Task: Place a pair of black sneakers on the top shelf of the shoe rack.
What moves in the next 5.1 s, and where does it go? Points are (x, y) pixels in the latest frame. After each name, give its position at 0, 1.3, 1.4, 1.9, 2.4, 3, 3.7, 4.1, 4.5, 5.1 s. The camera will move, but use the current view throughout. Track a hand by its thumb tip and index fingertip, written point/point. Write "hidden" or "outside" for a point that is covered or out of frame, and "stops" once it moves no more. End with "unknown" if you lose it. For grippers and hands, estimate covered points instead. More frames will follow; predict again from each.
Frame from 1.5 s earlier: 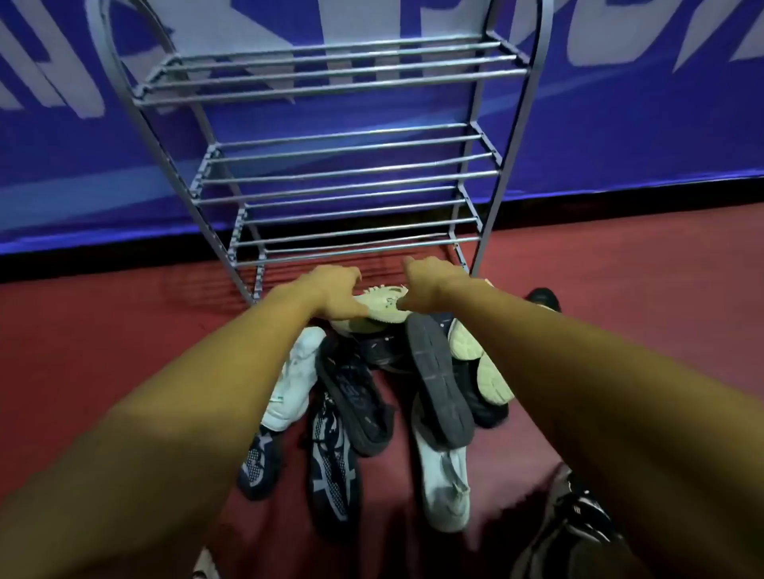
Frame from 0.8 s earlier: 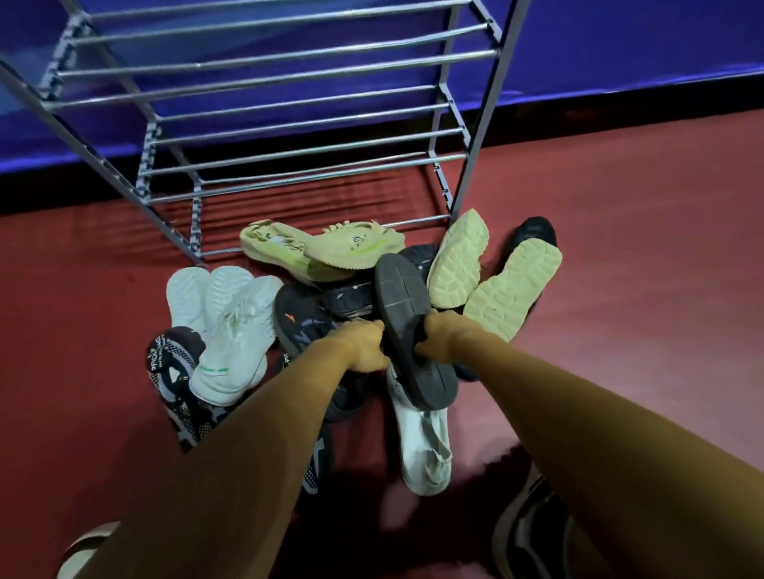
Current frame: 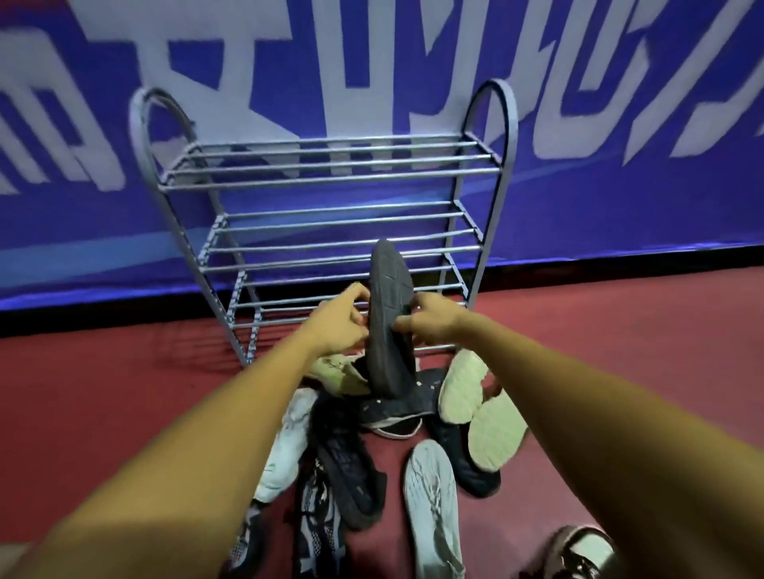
black sneaker with orange marks: (390, 318) (297, 219) (284, 208) (257, 189) (251, 184) (212, 166) (199, 157) stops
left hand: (366, 333)/(375, 305) (279, 231)/(279, 223) (270, 222)/(268, 214) (234, 206)/(235, 196) (235, 192)/(231, 194) (190, 185)/(181, 184) (187, 177)/(172, 168) (190, 195)/(170, 183) (258, 251)/(254, 250) (326, 390)/(322, 392)
right hand: (394, 328)/(395, 324) (322, 202)/(331, 213) (317, 204)/(313, 209) (286, 219)/(282, 207) (262, 217)/(277, 198) (213, 199)/(221, 176) (202, 177)/(218, 172) (212, 193)/(231, 190) (280, 244)/(297, 248) (337, 364)/(351, 367)

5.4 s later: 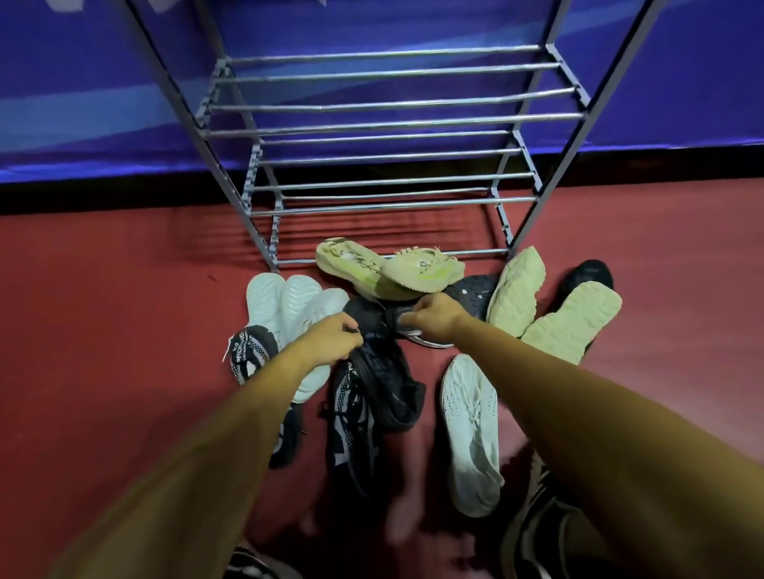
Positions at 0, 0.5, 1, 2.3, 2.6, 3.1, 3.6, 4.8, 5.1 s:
black sneaker with orange marks: (384, 368) (379, 365) (371, 341) (362, 44) (349, 7) outside outside outside outside
left hand: (356, 340)/(355, 332) (376, 367)/(366, 340) (365, 330)/(359, 300) (216, 39)/(242, 73) outside/(250, 64) outside/(183, 13) outside/(184, 21) outside outside
right hand: (398, 321)/(413, 327) (388, 363)/(400, 367) (369, 345)/(391, 339) outside/(444, 3) outside outside/(453, 1) (437, 28)/(436, 36) outside outside

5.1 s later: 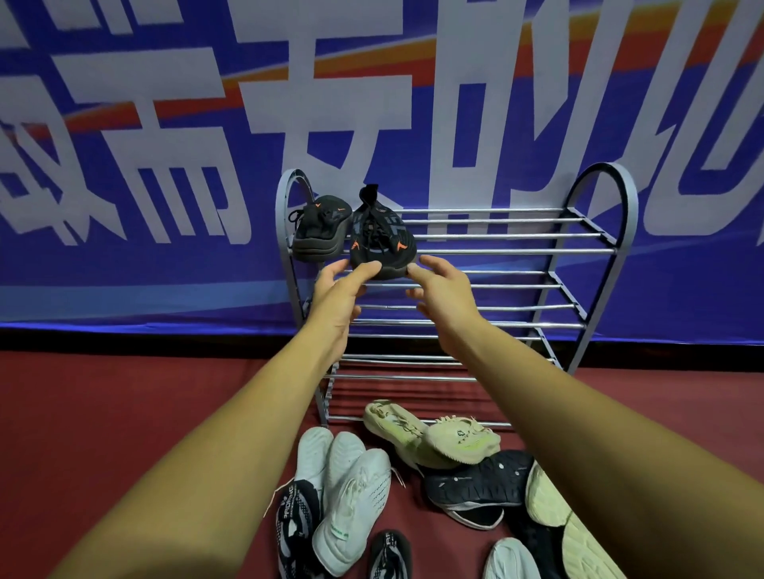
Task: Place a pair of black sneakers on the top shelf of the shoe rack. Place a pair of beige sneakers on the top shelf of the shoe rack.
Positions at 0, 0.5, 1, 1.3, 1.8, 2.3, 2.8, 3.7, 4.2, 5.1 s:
black sneaker with orange marks: (381, 236) (373, 232) (371, 225) stops
beige sneaker with lime stripe: (462, 439) (462, 439) (462, 439) (462, 439) (462, 439) (462, 439) (462, 439) (450, 438) (468, 380) (479, 248)
left hand: (377, 262)/(356, 259) (372, 265)/(346, 261) (366, 260)/(351, 252) (366, 261)/(350, 251) (378, 304)/(364, 295) (409, 382)/(400, 373) (426, 428)/(421, 421) (448, 418)/(459, 423) (455, 360)/(466, 370) (469, 276)/(465, 280)
right hand: (412, 263)/(416, 254) (383, 264)/(401, 261) (377, 252)/(391, 246) (381, 255)/(393, 247) (408, 300)/(413, 292) (442, 375)/(446, 374) (457, 437)/(462, 441) (480, 442)/(474, 444) (478, 377)/(486, 385) (541, 256)/(516, 246)

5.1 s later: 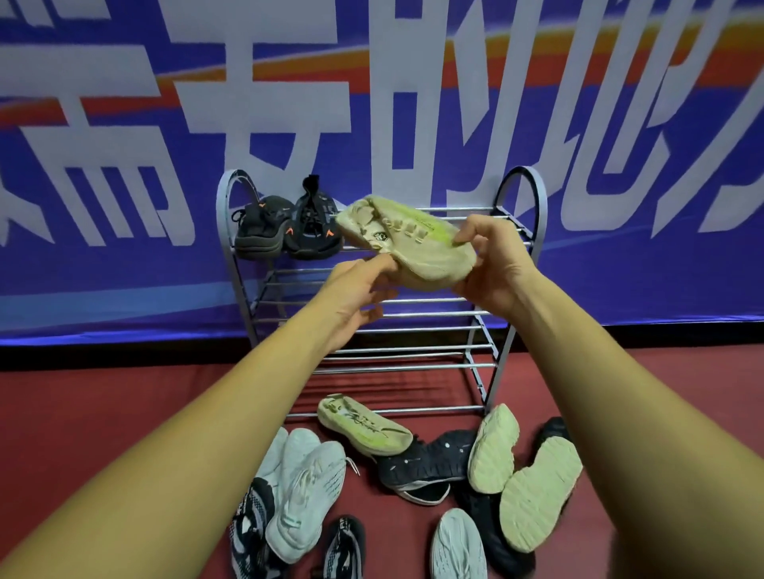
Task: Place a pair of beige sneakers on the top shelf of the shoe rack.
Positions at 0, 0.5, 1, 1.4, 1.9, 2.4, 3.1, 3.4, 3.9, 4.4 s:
beige sneaker with lime stripe: (406, 241) (387, 250) (376, 234) (370, 229) stops
beige sneaker with lime stripe: (364, 425) (364, 425) (364, 425) (364, 425) (364, 425) (364, 425) (364, 425) (364, 425) (362, 410) (363, 408)
left hand: (395, 265)/(392, 270) (375, 265)/(367, 258) (369, 257)/(350, 248) (359, 254)/(349, 251) (360, 259)/(356, 241) (362, 289)/(351, 275) (363, 361)/(360, 351) (363, 396)/(363, 390) (366, 442)/(362, 434) (367, 437)/(362, 423)
right hand: (454, 246)/(435, 238) (414, 275)/(420, 268) (398, 251)/(400, 250) (380, 248)/(398, 250) (381, 245)/(383, 241) (399, 280)/(397, 258) (393, 349)/(399, 339) (397, 399)/(402, 393) (392, 441)/(401, 433) (396, 435)/(404, 425)

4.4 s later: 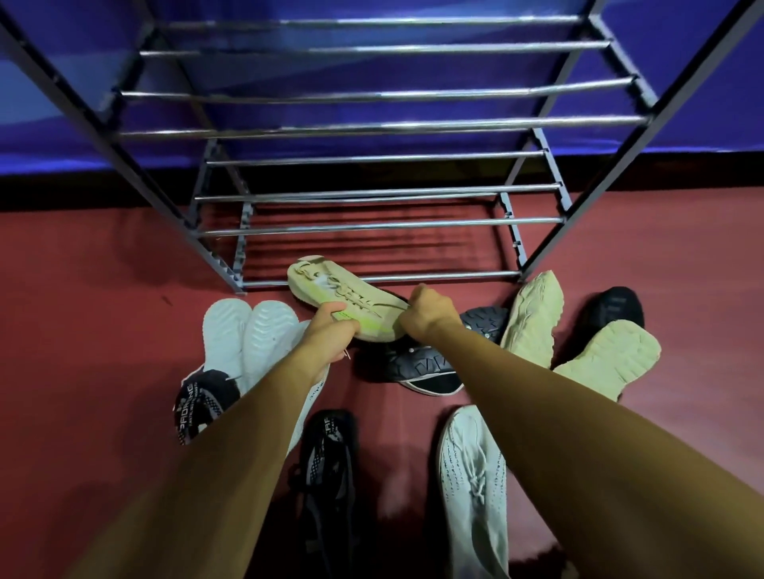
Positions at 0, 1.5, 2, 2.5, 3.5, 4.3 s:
beige sneaker with lime stripe: (349, 298) (509, 17) outside outside outside outside
left hand: (358, 326)/(350, 303) outside (422, 26)/outside (382, 5)/outside outside outside
right hand: (400, 322)/(411, 306) (449, 130)/(567, 87) outside outside outside outside

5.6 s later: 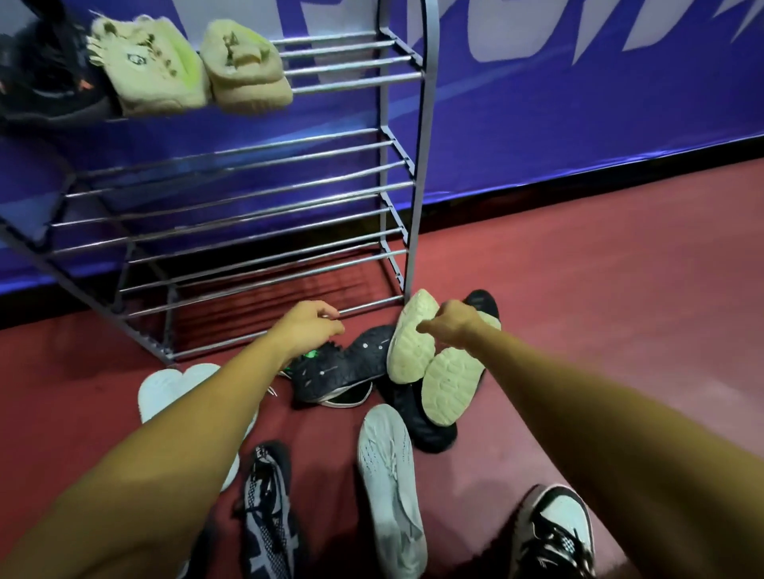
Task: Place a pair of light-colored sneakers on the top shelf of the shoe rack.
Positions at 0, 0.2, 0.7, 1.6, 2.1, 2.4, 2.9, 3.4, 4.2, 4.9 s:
cream sneaker with chunky sole: (412, 337) (412, 337) (413, 332) (382, 273) (330, 217) (328, 193) (343, 127) (333, 72) (323, 50) (314, 46)
left hand: (343, 329)/(342, 319) (372, 347)/(369, 338) (395, 360)/(394, 353) (374, 245)/(372, 251) (266, 130)/(289, 176) (299, 242)/(294, 240) (343, 213)/(326, 176) (324, 112)/(319, 117) (326, 103)/(309, 85) (322, 122)/(302, 88)
right hand: (418, 325)/(434, 337) (419, 342)/(434, 349) (412, 356)/(425, 349) (405, 302)/(392, 270) (360, 238)/(352, 224) (353, 166)/(349, 178) (387, 89)/(382, 108) (388, 119)/(375, 100) (347, 80)/(370, 78) (347, 92)/(359, 81)

